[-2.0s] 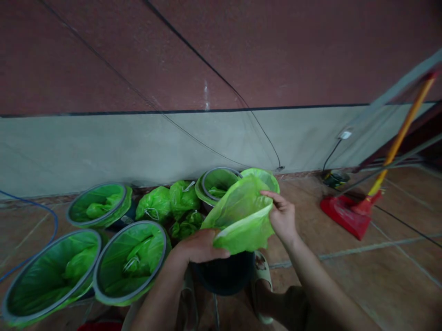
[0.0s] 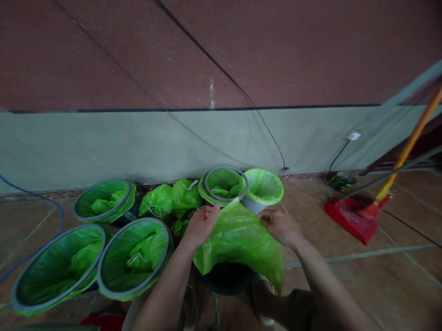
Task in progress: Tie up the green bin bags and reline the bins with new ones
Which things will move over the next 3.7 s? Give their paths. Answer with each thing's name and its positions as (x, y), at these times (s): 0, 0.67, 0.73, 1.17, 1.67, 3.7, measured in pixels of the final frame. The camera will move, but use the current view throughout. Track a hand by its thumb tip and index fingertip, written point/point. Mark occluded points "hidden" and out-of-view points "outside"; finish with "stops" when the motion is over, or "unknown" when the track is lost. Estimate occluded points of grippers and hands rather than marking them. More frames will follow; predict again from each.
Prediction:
green plastic bin bag: (238, 241) (235, 253) (235, 253) (237, 253) (243, 263) (218, 224)
left hand: (221, 210)/(218, 216) (218, 222)/(219, 210) (216, 221)/(218, 212) (217, 214)/(216, 210) (253, 250)/(252, 219) (192, 200)/(195, 205)
right hand: (263, 222)/(255, 221) (255, 245)/(246, 244) (257, 245)/(249, 244) (265, 243)/(258, 232) unknown

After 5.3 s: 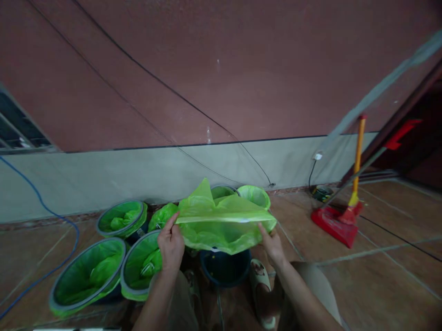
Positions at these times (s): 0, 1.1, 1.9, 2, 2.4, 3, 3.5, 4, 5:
green plastic bin bag: (222, 221) (212, 245) (204, 250) (206, 253) (218, 275) (204, 291) (174, 311) (182, 310) (218, 251)
left hand: (175, 225)/(178, 213) (157, 243)/(160, 236) (161, 230)/(159, 228) unknown
right hand: (258, 225)/(258, 225) (263, 288)/(252, 275) (213, 314)/(203, 296) (205, 320)/(195, 296) outside/(174, 315) (223, 258)/(220, 249) (215, 281)/(216, 273) (226, 272)/(223, 267) (278, 238)/(269, 228)

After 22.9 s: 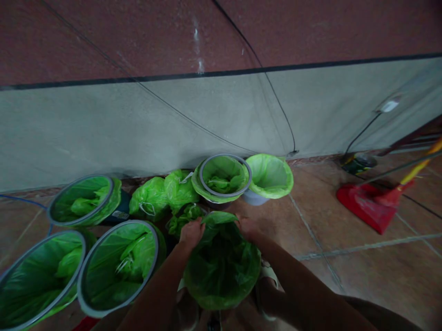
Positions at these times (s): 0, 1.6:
green plastic bin bag: (222, 261) (227, 249)
left hand: (202, 226)/(200, 224) (204, 212)/(207, 219)

